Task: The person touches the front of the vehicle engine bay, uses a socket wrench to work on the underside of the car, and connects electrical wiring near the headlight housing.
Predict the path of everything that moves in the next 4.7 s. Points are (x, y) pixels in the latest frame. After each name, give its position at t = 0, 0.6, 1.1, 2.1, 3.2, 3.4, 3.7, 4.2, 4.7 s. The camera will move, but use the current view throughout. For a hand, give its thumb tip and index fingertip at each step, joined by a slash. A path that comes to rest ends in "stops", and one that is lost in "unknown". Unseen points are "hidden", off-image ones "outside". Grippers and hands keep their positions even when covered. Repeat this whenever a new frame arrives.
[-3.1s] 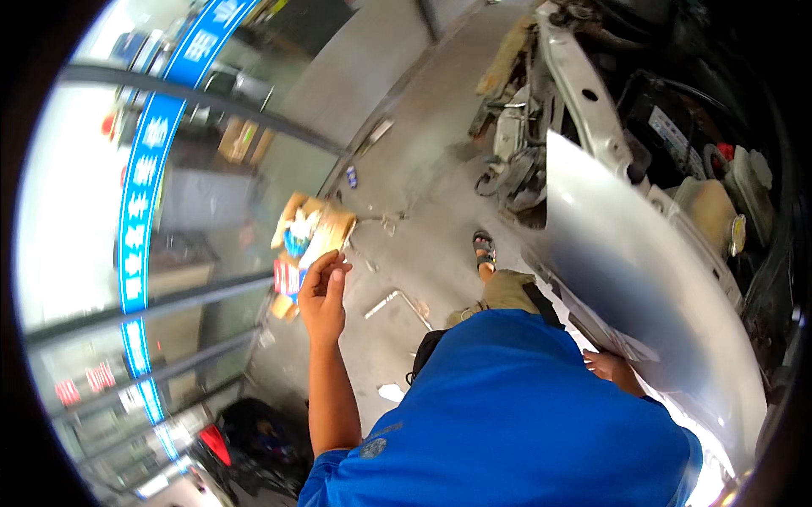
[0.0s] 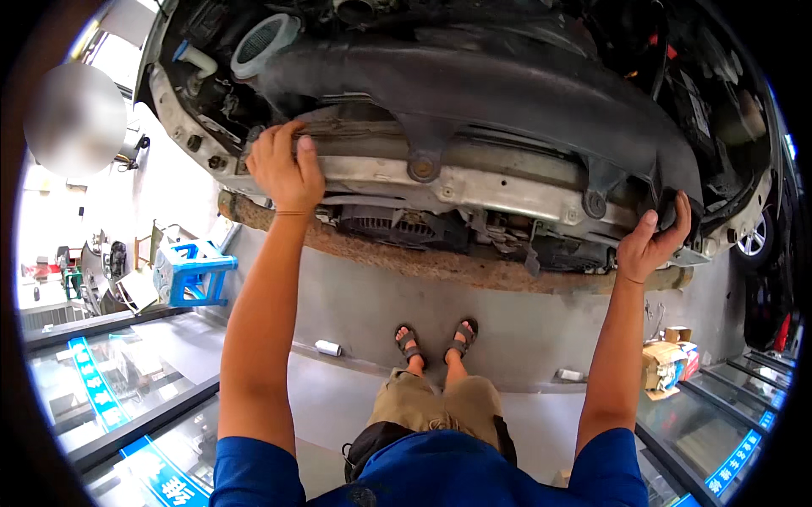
silver car with open hood: (469, 127) (478, 93) (433, 26) (428, 36) (455, 44) (461, 43) (471, 47) (477, 51) (451, 21)
left hand: (312, 134)/(306, 121) (294, 144)/(296, 138) (293, 157)/(294, 161) (294, 154)/(294, 159) (293, 148)/(289, 154) (293, 146)/(288, 153) (296, 144)/(289, 149) (289, 164)/(293, 164) (306, 155)/(312, 159)
right hand: (655, 211)/(683, 199) (652, 198)/(682, 190) (657, 219)/(689, 215) (654, 215)/(687, 204) (649, 214)/(684, 205) (649, 217)/(684, 209) (647, 216)/(683, 210) (645, 217)/(681, 208) (651, 211)/(679, 199)

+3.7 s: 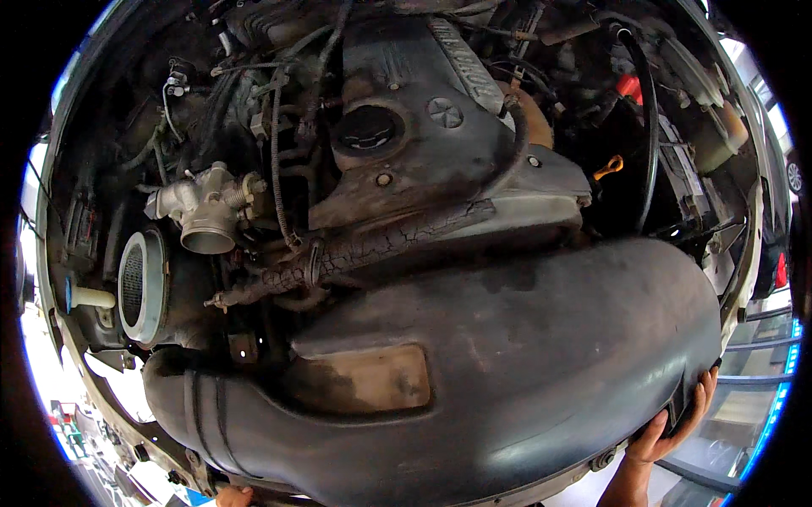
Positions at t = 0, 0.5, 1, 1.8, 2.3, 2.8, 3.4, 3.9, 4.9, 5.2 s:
silver car with open hood: (400, 241) (412, 247) (314, 303) (415, 439) (421, 445) (399, 447) (393, 438) (285, 372) (479, 111) (479, 111)
left hand: outside/(245, 492) (256, 506)/(255, 490) outside/(277, 501) (264, 496)/(268, 498) (263, 488)/(268, 490) (263, 488)/(269, 489) (261, 482)/(268, 486) (273, 481)/(276, 482) outside outside
right hand: (667, 414)/(705, 382) (665, 415)/(704, 382) (672, 407)/(703, 378) (673, 401)/(700, 378) (669, 400)/(698, 380) (665, 400)/(693, 381) (660, 397)/(690, 375) (660, 397)/(689, 370) (409, 473)/(426, 460) (292, 489)/(312, 483)

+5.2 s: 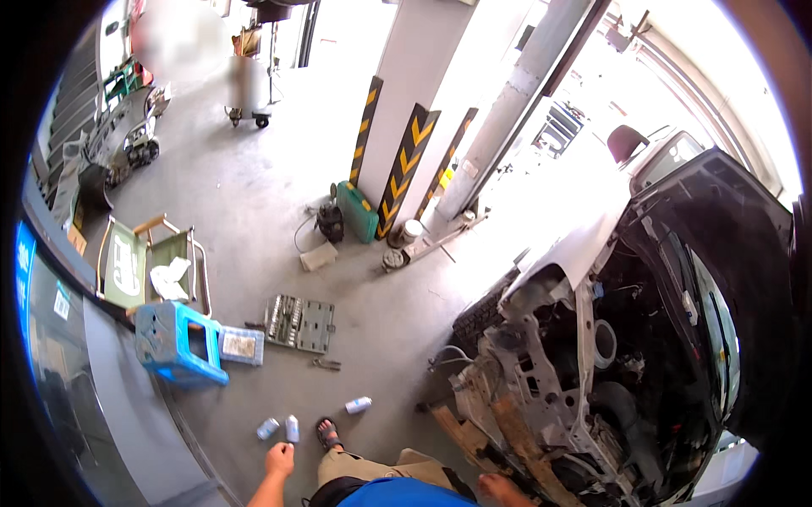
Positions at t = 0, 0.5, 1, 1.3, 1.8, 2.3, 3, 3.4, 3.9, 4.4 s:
left hand: (289, 445)/(286, 448) (269, 431)/(268, 432) (292, 331)/(286, 334) (325, 261)/(324, 267) (359, 232)/(357, 237) (385, 216)/(381, 219) (445, 292)/(442, 293) (441, 355)/(438, 355) (424, 404)/(421, 401) (402, 443)/(402, 440)
right hand: (477, 476)/(477, 481) (408, 386)/(419, 387) (410, 295)/(415, 302) (440, 299)/(444, 310) (446, 289)/(447, 302) (389, 324)/(381, 336) (309, 327)/(305, 331) (311, 342)/(308, 339) (287, 305)/(289, 313) (287, 320)/(286, 312)

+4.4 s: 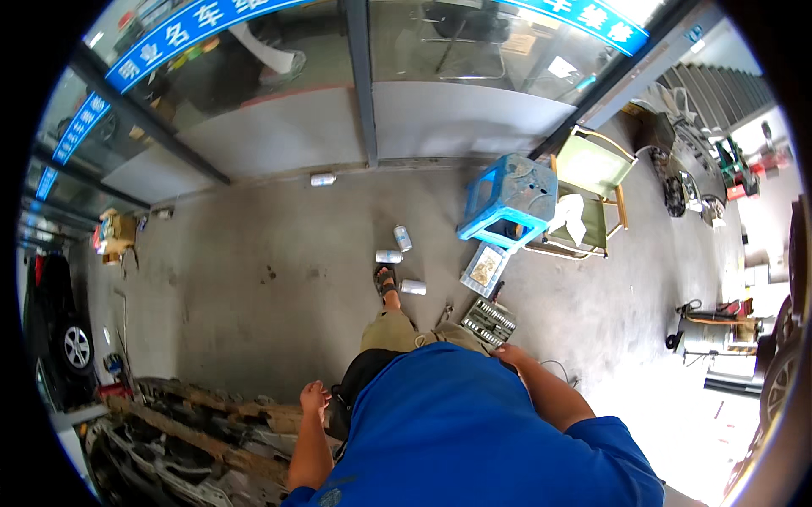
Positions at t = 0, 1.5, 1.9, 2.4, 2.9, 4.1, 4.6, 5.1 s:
left hand: (319, 382)/(322, 382) (289, 295)/(293, 302) (296, 328)/(304, 333) (237, 304)/(243, 306) (249, 319)/(257, 326) (98, 130)/(99, 136) (83, 216)/(83, 216) (225, 291)/(236, 291)
right hand: (491, 353)/(497, 352) (474, 204)/(474, 206) (416, 182)/(416, 183) (408, 177)/(411, 177) (318, 155)/(328, 159) (194, 193)/(200, 191) (188, 191)/(192, 190) (130, 261)/(131, 260)

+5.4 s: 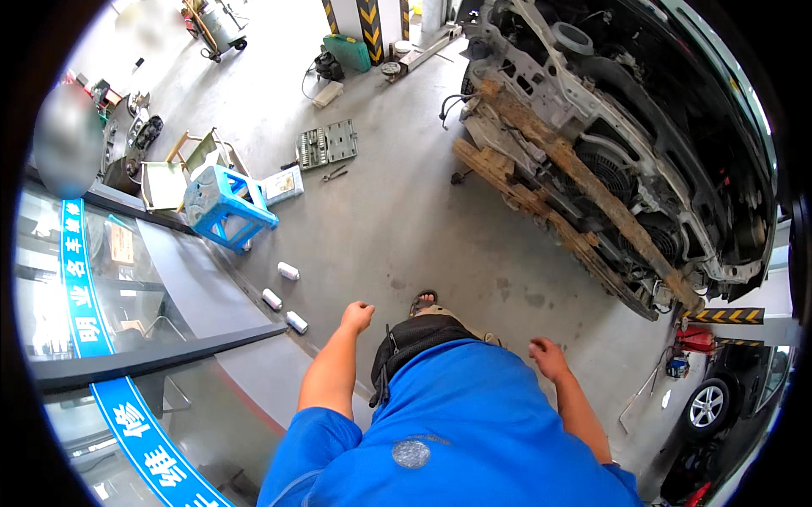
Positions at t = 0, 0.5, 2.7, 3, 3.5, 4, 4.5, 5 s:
bunch of ratchet and wrenches: hidden hidden (683, 288) (683, 288) (679, 287) (664, 289) (674, 294) (680, 336)
left hand: (371, 310)/(369, 311) (368, 297)/(366, 301) (664, 335)/(658, 331) (665, 350)/(658, 347) (643, 374)/(637, 369) (633, 382)/(626, 378) (595, 411)/(587, 408) (653, 375)/(644, 373)
right hand: (533, 347)/(534, 343) (556, 345)/(556, 347) (656, 324)/(656, 321) (664, 296)/(665, 288) (663, 287)/(661, 281) (649, 288)/(647, 285) (658, 303)/(658, 298) (663, 348)/(663, 344)

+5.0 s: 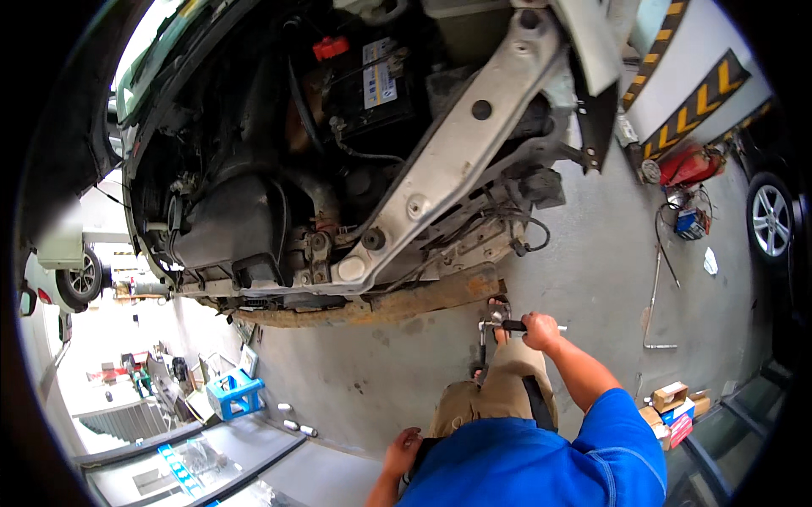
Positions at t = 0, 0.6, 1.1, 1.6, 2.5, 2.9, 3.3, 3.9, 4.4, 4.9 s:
bunch of ratchet and wrenches: (514, 326) (399, 440) (400, 420) (435, 427) (437, 451) (401, 480) outside outside outside (226, 497)
left hand: (421, 438)/(418, 432) (407, 406)/(413, 406) (428, 428)/(427, 427) (454, 424)/(452, 421) (459, 444)/(456, 442) (425, 468)/(423, 465) outside/(368, 506) outside outside (244, 492)/(242, 489)
right hand: (527, 335)/(526, 326) (425, 426)/(423, 415) (451, 291)/(455, 279) (454, 254)/(451, 241) (469, 249)/(470, 239) (476, 367)/(476, 367) (388, 437)/(392, 440) (422, 387)/(427, 391) (419, 375)/(423, 380) (251, 437)/(257, 435)

